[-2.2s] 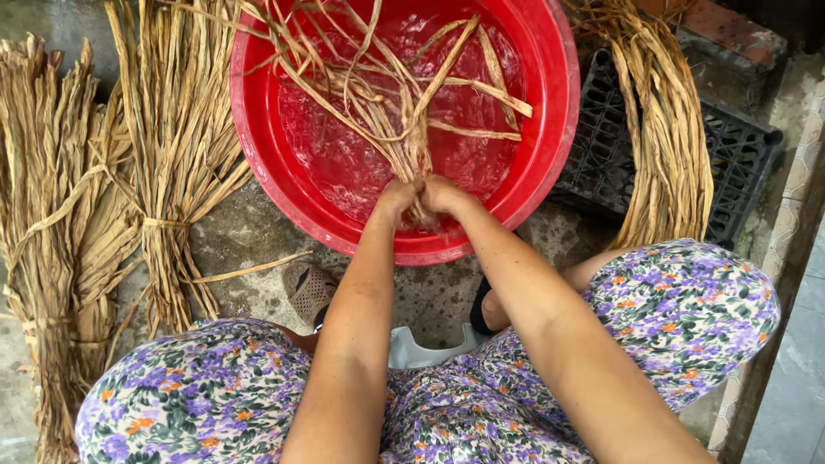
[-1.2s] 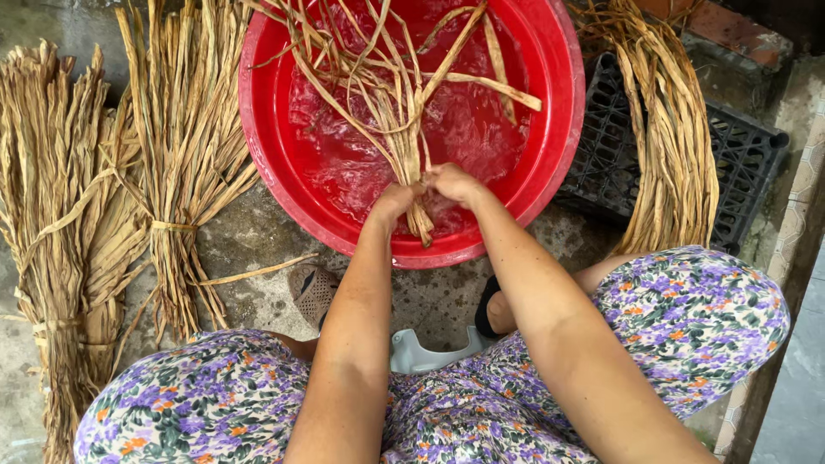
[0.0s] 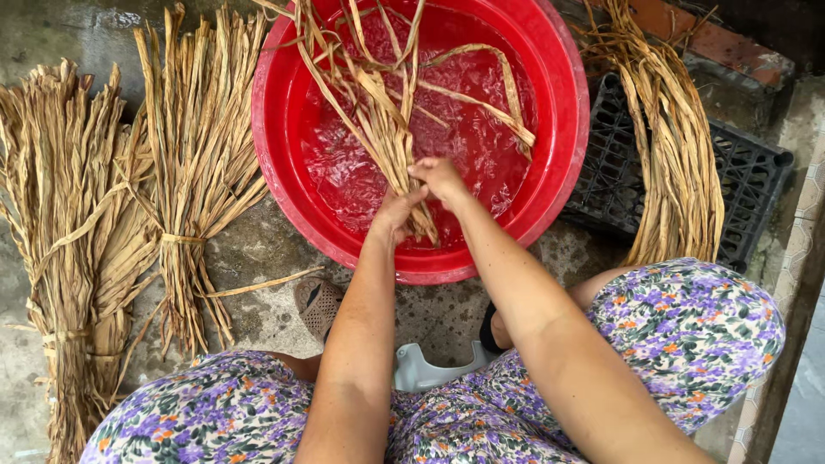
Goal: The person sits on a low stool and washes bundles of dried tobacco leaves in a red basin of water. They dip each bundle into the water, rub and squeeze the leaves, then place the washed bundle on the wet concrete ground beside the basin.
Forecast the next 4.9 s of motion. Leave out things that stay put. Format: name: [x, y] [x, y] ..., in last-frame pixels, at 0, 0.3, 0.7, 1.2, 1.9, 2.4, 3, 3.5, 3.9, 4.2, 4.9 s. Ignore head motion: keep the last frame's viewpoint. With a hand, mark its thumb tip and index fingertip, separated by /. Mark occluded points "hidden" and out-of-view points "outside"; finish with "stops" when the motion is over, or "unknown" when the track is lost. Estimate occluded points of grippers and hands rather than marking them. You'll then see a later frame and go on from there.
bundle of dried tan leaves: [384, 129] [377, 135] [375, 129] [373, 123] [394, 124] [384, 121] [408, 150] [334, 147] [383, 170] [389, 216] [368, 162]
left hand: [420, 191]/[411, 189] [417, 197]/[415, 194] [406, 191]/[407, 191] [409, 184]/[410, 182] [417, 191]/[410, 198] [417, 185]/[422, 190] [444, 238]/[428, 257] [274, 269]/[276, 248] [402, 263]/[382, 275] [332, 304]/[325, 294] [371, 261]/[357, 267]
right hand: [408, 163]/[410, 172] [422, 133]/[428, 101] [455, 177]/[452, 181] [488, 133]/[496, 107] [423, 164]/[422, 172] [418, 159]/[416, 166] [404, 163]/[398, 164] [526, 91]/[510, 97] [367, 169]/[362, 168] [490, 114]/[479, 110] [329, 184]/[325, 174]

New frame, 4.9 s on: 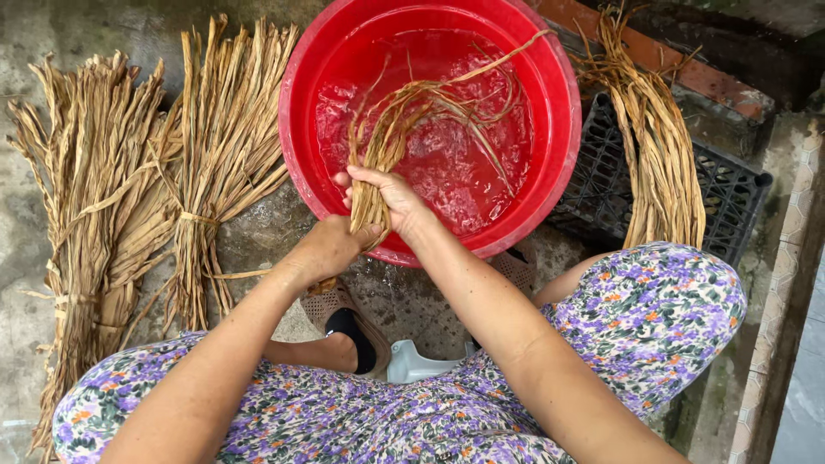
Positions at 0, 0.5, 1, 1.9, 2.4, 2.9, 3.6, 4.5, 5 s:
bundle of dried tan leaves: [384, 144] [350, 144] [378, 100] [373, 102] [395, 112] [395, 129] [387, 119] [363, 123] [402, 127]
left hand: [381, 229]/[367, 240] [293, 213]/[284, 234] [410, 161]/[407, 145] [397, 165]/[396, 164] [390, 195]/[391, 186] [399, 176]/[409, 190] [402, 178]/[401, 177] [374, 163]/[374, 162] [399, 177]/[403, 183]
right hand: [348, 162]/[344, 157] [504, 111]/[483, 120] [404, 129]/[407, 129] [440, 121]/[426, 150] [550, 57]/[551, 60] [422, 143]/[415, 148] [435, 129]/[427, 145] [441, 130]/[432, 143] [455, 111]/[454, 124]

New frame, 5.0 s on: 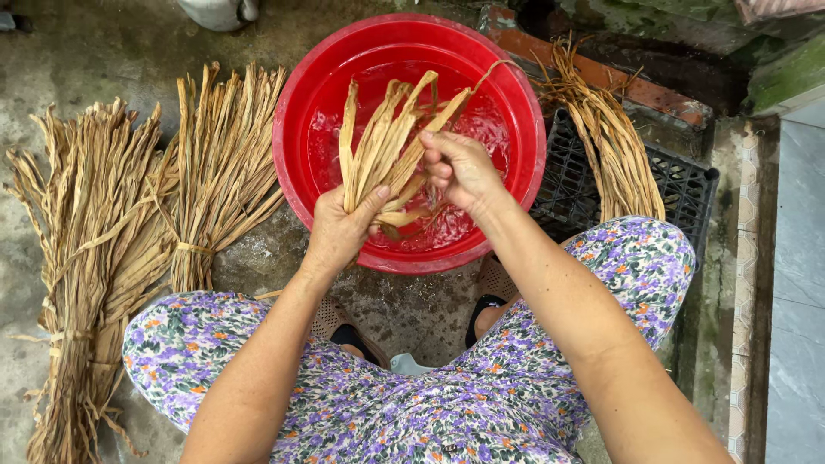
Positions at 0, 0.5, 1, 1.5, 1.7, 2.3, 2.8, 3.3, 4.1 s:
bundle of dried tan leaves: [384, 148] [365, 137] [351, 150] [379, 153] [379, 155] [354, 156] [378, 159] [378, 167] [389, 183]
left hand: [384, 190]/[388, 196] [365, 185]/[366, 191] [327, 178]/[332, 174] [362, 189]/[366, 190] [356, 191]/[363, 196] [314, 179]/[313, 169] [362, 199]/[366, 203] [350, 202]/[359, 209] [370, 202]/[373, 217]
right hand: [427, 133]/[427, 144] [385, 151]/[394, 168] [464, 107]/[450, 108] [382, 160]/[385, 176] [413, 137]/[411, 154] [419, 137]/[416, 146] [377, 176]/[373, 183] [512, 104]/[505, 103] [434, 134]/[431, 144]

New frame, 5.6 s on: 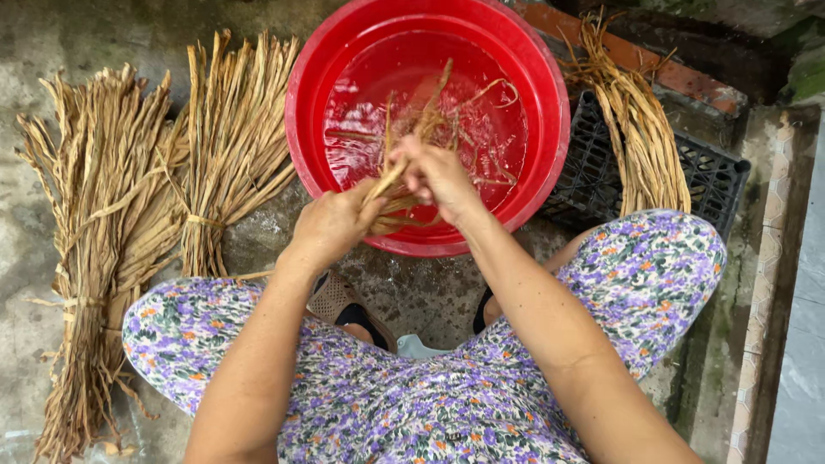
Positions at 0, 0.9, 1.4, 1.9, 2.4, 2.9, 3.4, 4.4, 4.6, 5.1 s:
bundle of dried tan leaves: [406, 161] [402, 181] [354, 173] [397, 168] [415, 176] [436, 166] [455, 141] [450, 135] [399, 110] [444, 160]
left hand: [380, 202]/[375, 192] [379, 224]/[386, 205] [303, 179]/[311, 166] [386, 203]/[386, 201] [402, 221]/[403, 226] [371, 220]/[377, 229] [405, 191]/[382, 139] [425, 174]/[423, 180] [385, 145]/[393, 143] [446, 176]/[435, 191]
right hand: [414, 141]/[399, 163] [387, 174]/[394, 189] [500, 136]/[489, 139] [381, 175]/[367, 174] [403, 155]/[392, 154] [532, 53]/[519, 57] outside/[517, 16] [525, 23]/[510, 28] [542, 14]/[496, 39] [442, 94]/[437, 103]

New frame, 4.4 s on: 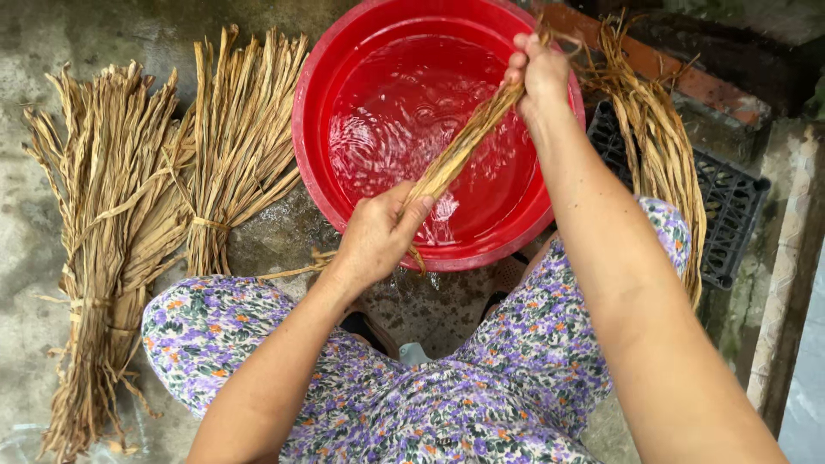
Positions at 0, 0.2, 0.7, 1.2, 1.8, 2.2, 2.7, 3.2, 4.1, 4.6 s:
bundle of dried tan leaves: [458, 152] [404, 131] [450, 178] [427, 150] [451, 204] [404, 158] [451, 203] [339, 153] [404, 205] [403, 178]
left hand: [428, 200]/[426, 203] [388, 167]/[397, 163] [451, 199]/[439, 212] [394, 201]/[396, 201] [453, 234]/[440, 240] [401, 186]/[401, 197] [450, 232]/[444, 247] [327, 105]/[358, 101] [406, 222]/[406, 166] [406, 200]/[389, 179]
right hand: [541, 33]/[525, 39] [560, 28]/[510, 51] [450, 107]/[446, 116] [556, 65]/[527, 75] [450, 143]/[442, 146] [498, 103]/[459, 127] [460, 141]/[449, 143] [386, 185]/[380, 128] [421, 208]/[410, 202] [452, 170]/[473, 123]

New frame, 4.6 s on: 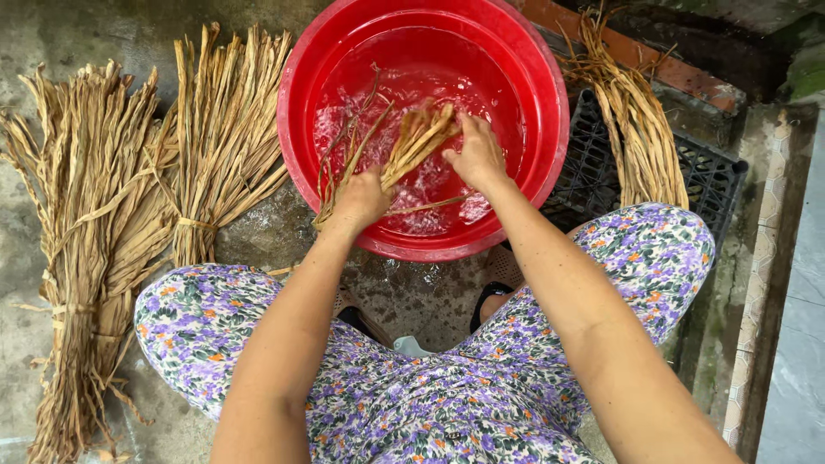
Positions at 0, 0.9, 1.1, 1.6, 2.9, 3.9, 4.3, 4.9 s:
bundle of dried tan leaves: [393, 168] [415, 183] [426, 203] [433, 219] [400, 190] [392, 182] [428, 215] [430, 218]
left hand: [398, 189]/[379, 169] [432, 192]/[419, 201] [442, 218]/[432, 228] [441, 239]/[425, 237] [404, 212]/[402, 190] [383, 187]/[393, 200] [423, 233]/[427, 239] [424, 240]/[424, 236]
right hand: [442, 157]/[461, 111] [429, 154]/[410, 170] [436, 160]/[426, 165] [494, 134]/[468, 145] [403, 157]/[393, 154] [398, 167]/[376, 178] [450, 144]/[443, 150] [445, 147]/[439, 147]

